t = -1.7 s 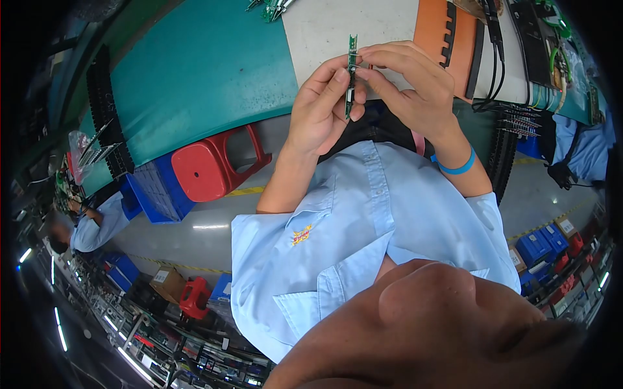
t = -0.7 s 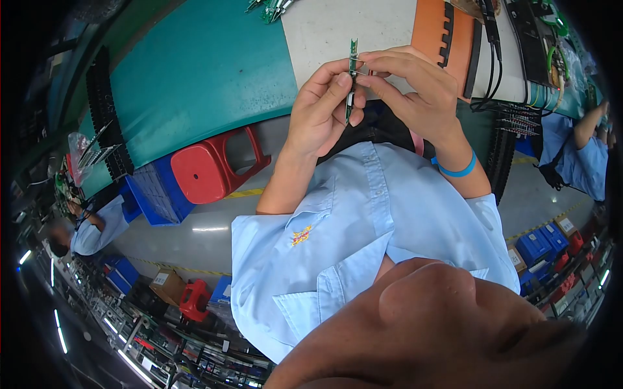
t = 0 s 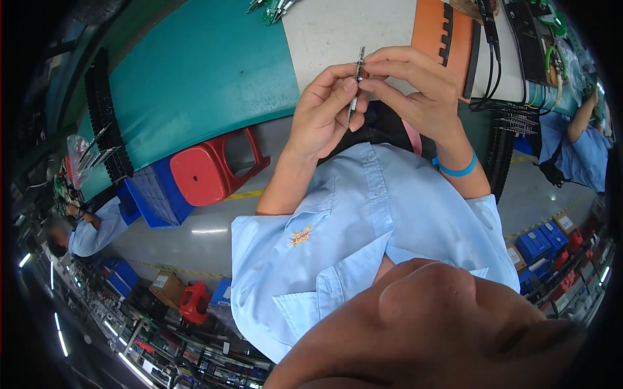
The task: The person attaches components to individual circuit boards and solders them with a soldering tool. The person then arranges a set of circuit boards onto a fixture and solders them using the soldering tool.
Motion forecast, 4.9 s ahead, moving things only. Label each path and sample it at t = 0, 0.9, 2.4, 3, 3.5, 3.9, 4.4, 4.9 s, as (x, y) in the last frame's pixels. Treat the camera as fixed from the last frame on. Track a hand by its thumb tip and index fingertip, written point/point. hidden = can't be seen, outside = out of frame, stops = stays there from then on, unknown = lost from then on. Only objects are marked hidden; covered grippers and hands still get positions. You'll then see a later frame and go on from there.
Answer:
narrow green circuit board: (356, 86) (354, 83) (369, 111) (349, 77) (341, 63) (342, 57) (332, 59) (336, 55)
black soldering tool: (489, 27) (489, 27) (489, 27) (515, 35) (529, 71) (490, 70) (497, 20) (506, 16)
left hand: (348, 81)/(360, 67) (343, 80)/(360, 67) (364, 111)/(379, 99) (348, 85)/(351, 62) (343, 70)/(341, 45) (345, 71)/(342, 44) (335, 74)/(333, 41) (337, 70)/(338, 39)
right hand: (371, 86)/(368, 72) (373, 83)/(372, 72) (393, 108)/(394, 79) (509, 42)/(518, 31) (521, 73)/(531, 60) (469, 71)/(484, 55) (466, 10)/outside (473, 6)/outside

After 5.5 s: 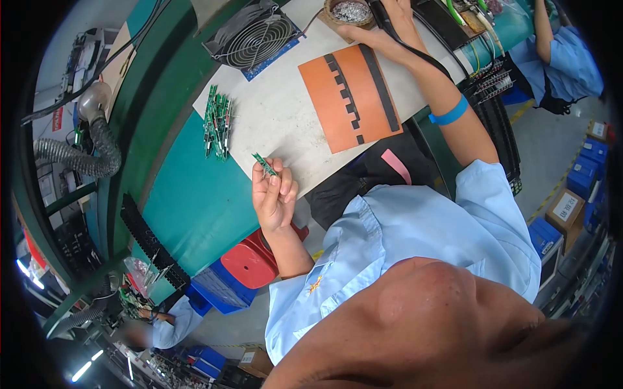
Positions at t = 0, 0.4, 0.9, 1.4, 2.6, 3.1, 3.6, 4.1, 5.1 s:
black soldering tool: (382, 16) (398, 21) (398, 64) (331, 185) (334, 185) (333, 186) (348, 156) (397, 62) (394, 63)
bunch of narrow green circuit boards: (218, 122) (218, 122) (218, 122) (218, 122) (218, 122) (218, 122) (218, 122) (221, 113) (184, 110)
left hand: (276, 179)/(265, 156) (276, 180)/(264, 158) (278, 179)/(268, 155) (282, 177)/(271, 156) (279, 178)/(269, 161) (280, 177)/(270, 161) (278, 177)/(268, 162) (230, 151)/(217, 142) (193, 121)/(168, 116)
right hand: (345, 27)/outside (370, 31)/(376, 3) (380, 65)/(379, 40) (345, 191)/(330, 178) (347, 190)/(331, 182) (344, 191)/(329, 184) (353, 160)/(341, 147) (376, 65)/(384, 38) (377, 74)/(382, 47)

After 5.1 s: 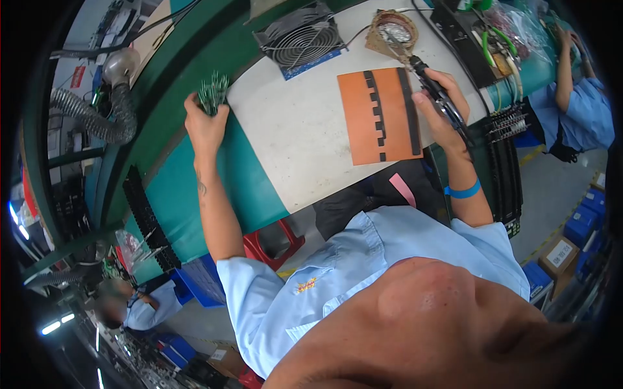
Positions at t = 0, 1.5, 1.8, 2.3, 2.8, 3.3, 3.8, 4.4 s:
black soldering tool: (434, 89) (439, 79) (440, 84) (439, 91) (454, 86) (423, 43) (413, 55) (413, 55)
orange fixture plate with black foam strips: (380, 116) (380, 116) (380, 116) (380, 116) (380, 116) (380, 116) (379, 113) (341, 169)
left hand: (222, 106)/(197, 95) (207, 95)/(186, 91) (201, 32)/(191, 30) (219, 9)/(216, 4) (241, 71)/(231, 61) (266, 176)/(246, 166) (259, 180)/(244, 172) (331, 211)/(336, 191)
right hand: (416, 96)/(425, 72) (426, 90)/(432, 72) (428, 94)/(434, 75) (424, 96)/(432, 77) (440, 85)/(454, 76) (431, 44)/(410, 34) (400, 171)/(405, 145) (377, 227)/(365, 209)

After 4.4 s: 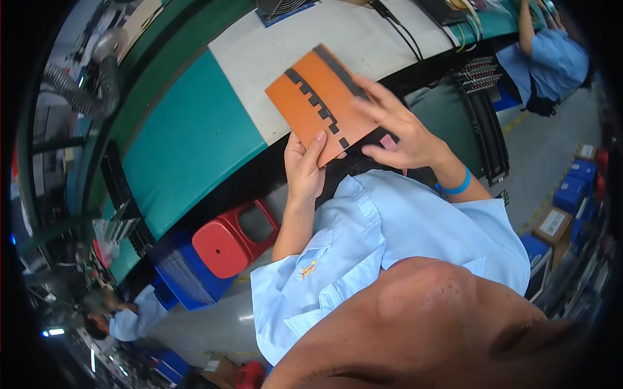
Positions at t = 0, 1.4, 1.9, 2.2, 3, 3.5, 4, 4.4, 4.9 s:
orange fixture plate with black foam strips: (321, 103) (160, 177) (222, 119) (284, 70) (285, 74) (285, 74) (285, 74) (280, 69) (306, 93)
green panel of circuit boards: hidden hidden hidden hidden hidden (517, 76) (278, 115) (232, 198) (226, 169)
left hand: (314, 133)/(318, 119) (335, 170)/(331, 157) (323, 158)/(315, 152) (346, 137)/(342, 135) (324, 126)/(327, 123) (390, 165)/(394, 151) (303, 139)/(299, 88) (200, 243)/(207, 160) (189, 226)/(196, 130)
right hand: (366, 139)/(350, 105) (175, 169)/(158, 181) (247, 124)/(235, 111) (333, 70)/(337, 44) (487, 76)/(493, 86) (523, 74)/(528, 76) (315, 158)/(317, 157) (267, 119)/(260, 81) (324, 120)/(313, 105)

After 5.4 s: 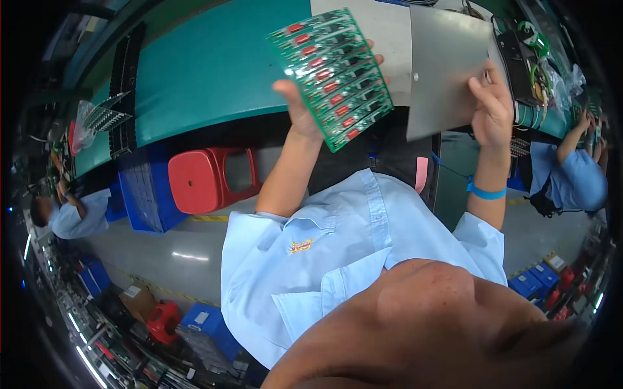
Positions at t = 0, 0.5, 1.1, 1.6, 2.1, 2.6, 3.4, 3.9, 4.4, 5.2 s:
black soldering tool: (483, 44) (483, 44) (483, 44) (483, 44) (483, 44) (483, 44) (483, 44) (483, 44) (483, 44) (501, 88)
orange fixture plate with black foam strips: (448, 72) (402, 77) (404, 75) (408, 75) (409, 75) (417, 77) (389, 71) (379, 93) (370, 82) (367, 94)
green panel of circuit boards: (331, 78) (368, 86) (367, 84) (373, 85) (376, 83) (384, 81) (385, 49) (376, 67) (376, 62) (374, 70)
left hand: (259, 93)/(333, 32) (326, 80)/(378, 46) (331, 74)/(376, 43) (333, 74)/(386, 43) (339, 74)/(388, 44) (380, 91)/(351, 42) (339, 7)/(362, 15) (371, 73)/(370, 34) (373, 65)/(378, 26) (421, 74)/(420, 47)
right hand: (472, 80)/(471, 56) (403, 79)/(406, 50) (399, 76)/(401, 53) (403, 77)/(401, 56) (407, 78)/(406, 54) (413, 82)/(417, 55) (414, 67)/(413, 59) (388, 110)/(391, 91) (411, 86)/(417, 67) (502, 91)/(510, 81)

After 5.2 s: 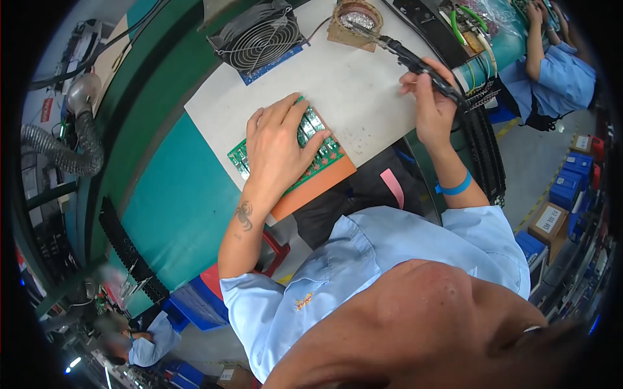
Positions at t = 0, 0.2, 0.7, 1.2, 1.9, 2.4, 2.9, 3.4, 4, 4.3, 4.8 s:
black soldering tool: (419, 66) (412, 83) (379, 131) (374, 137) (379, 135) (367, 145) (365, 143) (372, 142) (366, 146) (367, 146) (404, 70)
left hand: (323, 130)/(306, 102) (320, 135)/(302, 108) (313, 131)/(300, 106) (312, 134)/(298, 110) (311, 135)/(297, 109) (306, 140)/(292, 115) stops
right hand: (418, 79)/(423, 55) (415, 101)/(419, 77) (380, 154)/(375, 129) (378, 159)/(369, 134) (384, 158)/(377, 132) (375, 165)/(366, 143) (374, 164)/(364, 140) (376, 163)/(369, 139) (370, 165)/(360, 141) (373, 165)/(365, 141) (389, 73)/(397, 51)

